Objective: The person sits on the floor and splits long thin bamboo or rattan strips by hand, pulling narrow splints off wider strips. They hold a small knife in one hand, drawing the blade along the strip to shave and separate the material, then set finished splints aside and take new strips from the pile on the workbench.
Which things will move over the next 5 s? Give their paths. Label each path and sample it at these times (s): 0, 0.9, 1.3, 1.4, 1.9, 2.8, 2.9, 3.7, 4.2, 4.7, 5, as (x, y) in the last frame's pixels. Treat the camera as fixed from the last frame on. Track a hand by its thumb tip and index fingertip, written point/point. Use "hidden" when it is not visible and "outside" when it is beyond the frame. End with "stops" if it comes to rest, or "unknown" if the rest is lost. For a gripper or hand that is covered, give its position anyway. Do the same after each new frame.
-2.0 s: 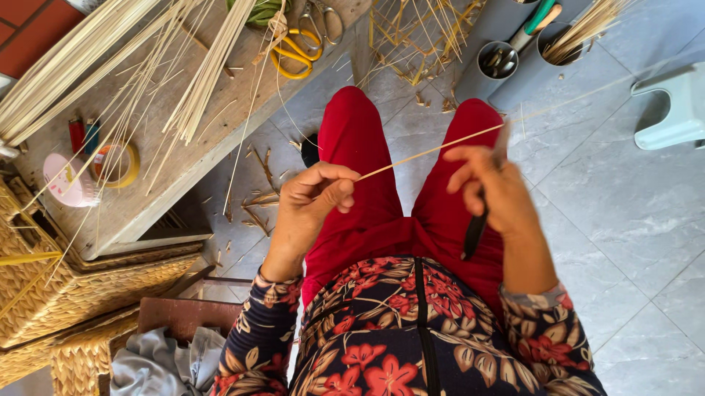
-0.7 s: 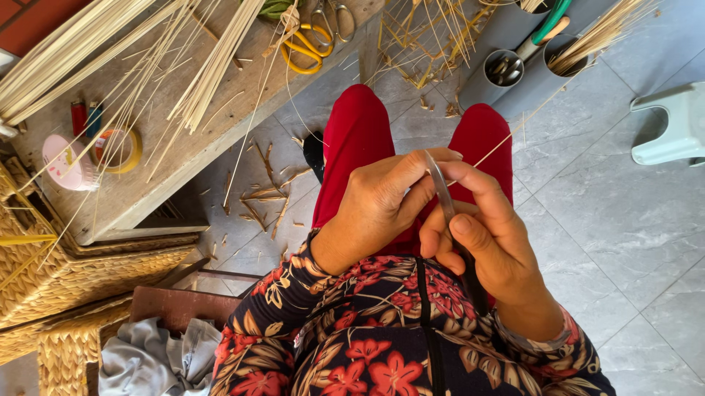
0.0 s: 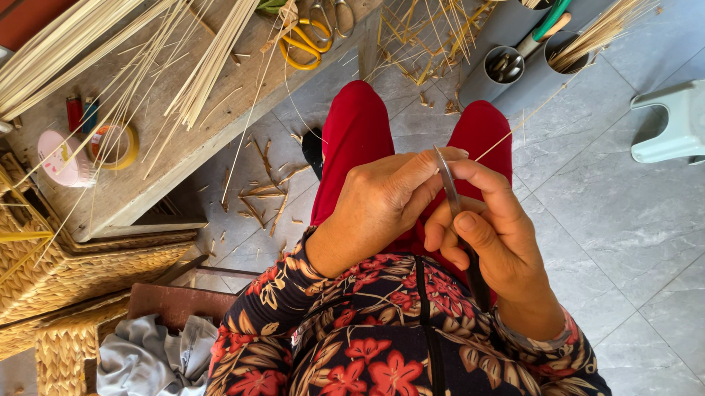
small knife with black handle: (460, 223) (454, 219) (453, 217) (452, 217) (434, 201) (492, 184) (493, 184) (491, 195) (469, 194) (535, 192) (504, 192)
long thin bamboo strip: (511, 133) (508, 132) (510, 117) (507, 115) (505, 113) (493, 152) (493, 152) (498, 162) (488, 163) (485, 171) (480, 168)
left hand: (441, 177)/(457, 150) (435, 175)/(448, 149) (441, 169)/(449, 152) (441, 169)/(450, 148) (413, 176)/(404, 167) (232, 205)/(227, 193) (212, 200)/(198, 181) (363, 217)/(376, 200) (389, 211)/(400, 180) (354, 203)/(369, 191) (362, 214)/(371, 180)
right hand: (467, 215)/(454, 164) (456, 208)/(445, 162) (453, 207)/(442, 162) (449, 207)/(442, 162) (428, 206)/(443, 155) (483, 175)/(513, 139) (481, 176)/(511, 141) (484, 184)/(502, 156) (459, 191)/(478, 162) (528, 175)/(550, 150) (495, 182)/(516, 155)

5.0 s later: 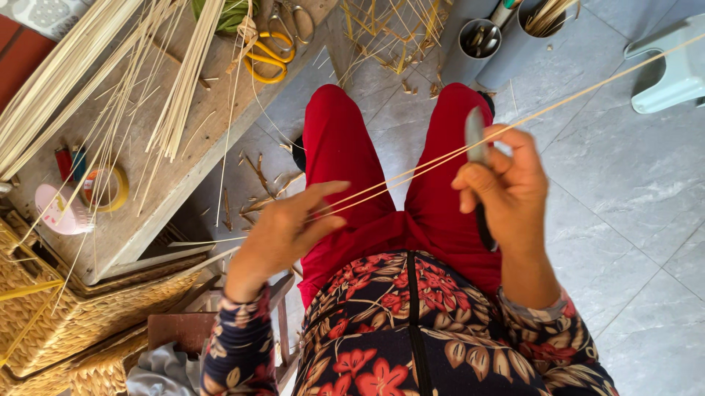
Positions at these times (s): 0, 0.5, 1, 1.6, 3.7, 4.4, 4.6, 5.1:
small knife with black handle: (479, 176) (488, 173) (477, 178) (555, 162) (545, 117) (447, 156) (439, 154) (438, 154)
long thin bamboo strip: (452, 155) (456, 155) (446, 161) (453, 163) (70, 78) (112, 100) hidden hidden
left hand: (338, 220)/(343, 185) (357, 204)/(370, 193) (372, 214)/(382, 181) (331, 213)/(346, 198) (42, 96)/(55, 95) (105, 106)/(90, 94) (176, 104)/(174, 91) (279, 341)/(339, 342)
right hand: (469, 166)/(486, 136) (481, 161)/(492, 132) (469, 169)/(482, 140) (554, 139)/(572, 117) (608, 63)/(570, 55) (440, 121)/(423, 125) (427, 122)/(412, 126) (423, 123)/(409, 126)

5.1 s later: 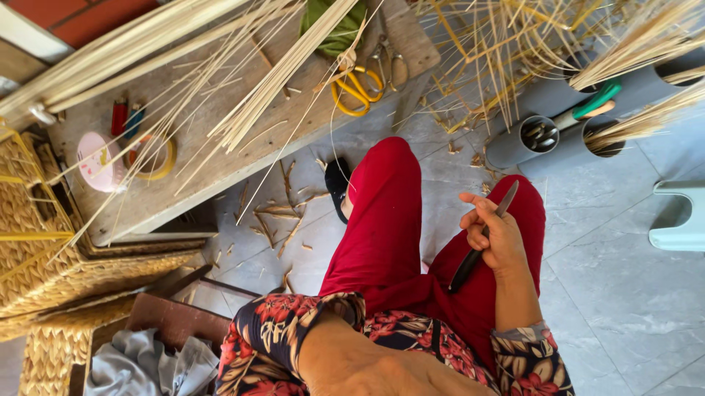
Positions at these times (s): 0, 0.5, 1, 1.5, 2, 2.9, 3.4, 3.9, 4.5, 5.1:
small knife with black handle: (485, 235) (484, 235) (484, 235) (484, 235) (487, 238) (470, 265) (478, 262) (667, 373) (609, 263) (588, 266)
long thin bamboo strip: (311, 107) (311, 107) (311, 107) (311, 107) (311, 107) (314, 84) (503, 145) (597, 325) (543, 258) (542, 223)
left hand: outside outside outside outside outside (277, 174)/(279, 169) (402, 263)/(414, 255) (408, 288)/(415, 283) (366, 252)/(365, 246) (254, 205)/(261, 194)
right hand: (481, 202)/(464, 198) (483, 201)/(466, 197) (484, 200)/(467, 197) (482, 201)/(466, 197) (483, 206)/(465, 200) (460, 256)/(444, 249) (467, 256)/(454, 237) (608, 331)/(602, 318) (618, 244)/(594, 246) (590, 246)/(571, 231)

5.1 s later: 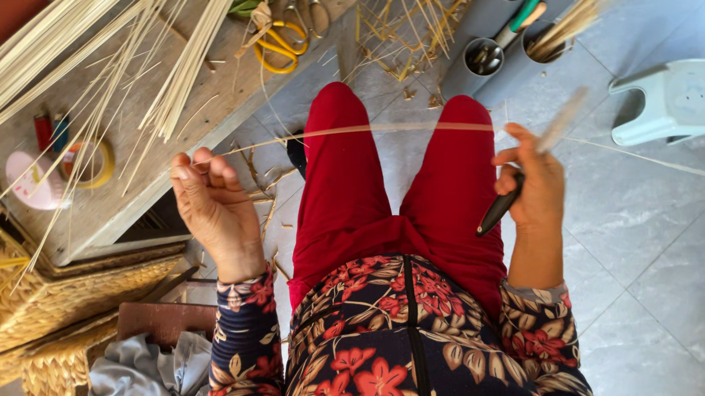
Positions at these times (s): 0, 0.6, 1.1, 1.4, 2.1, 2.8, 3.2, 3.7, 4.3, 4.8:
small knife with black handle: (532, 163) (438, 198) (430, 215) (432, 215) (423, 212) (423, 206) (426, 206) (423, 208) (430, 205) (430, 200)
long thin bamboo strip: (474, 128) (478, 88) (477, 83) (477, 83) (478, 85) (487, 82) (489, 83) (503, 71) (500, 75) (487, 86)
left hand: (182, 173)/(188, 162) (360, 173)/(362, 164) (406, 184)/(407, 165) (406, 181)/(408, 163) (408, 180)/(408, 161) (415, 181)/(415, 161) (417, 181)/(416, 163) (417, 182)/(419, 164) (423, 180)/(420, 167) (420, 170)/(418, 159)
right hand: (528, 142)/(512, 135) (447, 197)/(423, 156) (439, 218)/(419, 167) (440, 216)/(424, 165) (428, 218)/(421, 164) (425, 215)/(426, 166) (429, 213)/(427, 168) (427, 219)/(428, 171) (436, 210)/(431, 173) (437, 205)/(430, 164)

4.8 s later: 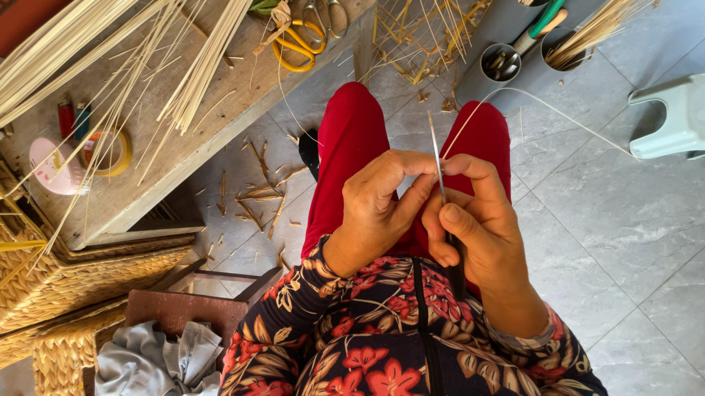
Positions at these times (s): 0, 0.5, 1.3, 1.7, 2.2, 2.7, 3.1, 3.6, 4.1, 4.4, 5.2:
small knife with black handle: (445, 204) (435, 210) (426, 181) (389, 191) (469, 150) (505, 163) (457, 175) (492, 165) (536, 168) (468, 183) (572, 164)
long thin bamboo strip: (513, 89) (512, 133) (453, 130) (486, 104) (455, 139) (477, 144) (488, 143) (501, 145) (398, 146) (434, 148) (474, 175)
left hand: (436, 173)/(435, 162) (422, 188)/(414, 182) (390, 206)/(378, 166) (339, 204)/(334, 188) (261, 220)/(260, 213) (184, 218)/(137, 187) (401, 194)/(399, 146) (389, 204)/(401, 184) (326, 204)/(341, 192) (378, 214)/(393, 214) (306, 200)/(307, 188)
right hand: (452, 209)/(446, 167) (442, 220)/(437, 181) (415, 194)/(425, 159) (379, 200)/(400, 167) (452, 160)/(478, 126) (490, 161)/(524, 122) (447, 183)/(470, 142) (478, 172)/(497, 138) (518, 164)/(522, 136) (453, 177)/(445, 153) (547, 144)/(553, 148)

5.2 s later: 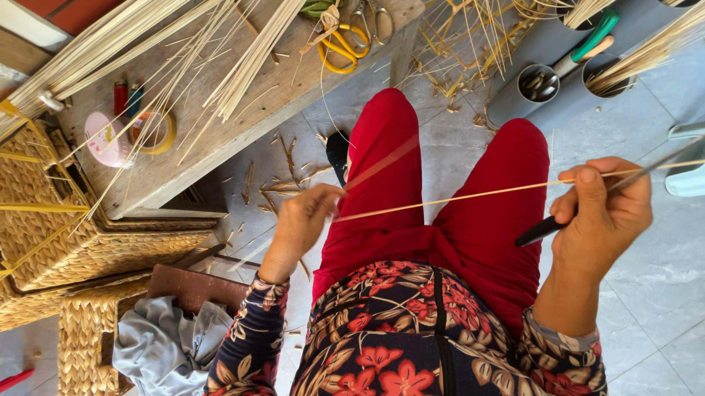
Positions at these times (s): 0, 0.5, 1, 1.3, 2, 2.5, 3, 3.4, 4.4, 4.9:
small knife with black handle: (611, 189) (615, 193) (546, 187) (521, 188) (500, 191) (491, 195) (489, 195) (488, 194) (484, 197) (481, 196)
long thin bamboo strip: (507, 190) (560, 184) (252, 84) (58, 21) (162, 41) hidden hidden hidden hidden hidden
long thin bamboo strip: hidden hidden hidden hidden hidden hidden hidden hidden (241, 36) outside
left hand: (335, 198)/(337, 186) (403, 228)/(420, 218) (147, 114)/(155, 87) (95, 77)/(101, 60) (136, 101)/(130, 95) (362, 291)/(410, 276) (449, 267)/(479, 247) (392, 238)/(421, 221) (233, 77)/(229, 76) (216, 43)/(214, 43)
right hand: (587, 166)/(592, 172) (594, 168)/(606, 149) (526, 174)/(528, 157) (503, 175)/(501, 160) (484, 177)/(480, 164) (481, 173)/(475, 164) (480, 174)/(473, 164) (481, 173)/(473, 163) (477, 176)/(466, 169) (475, 172)/(463, 165)

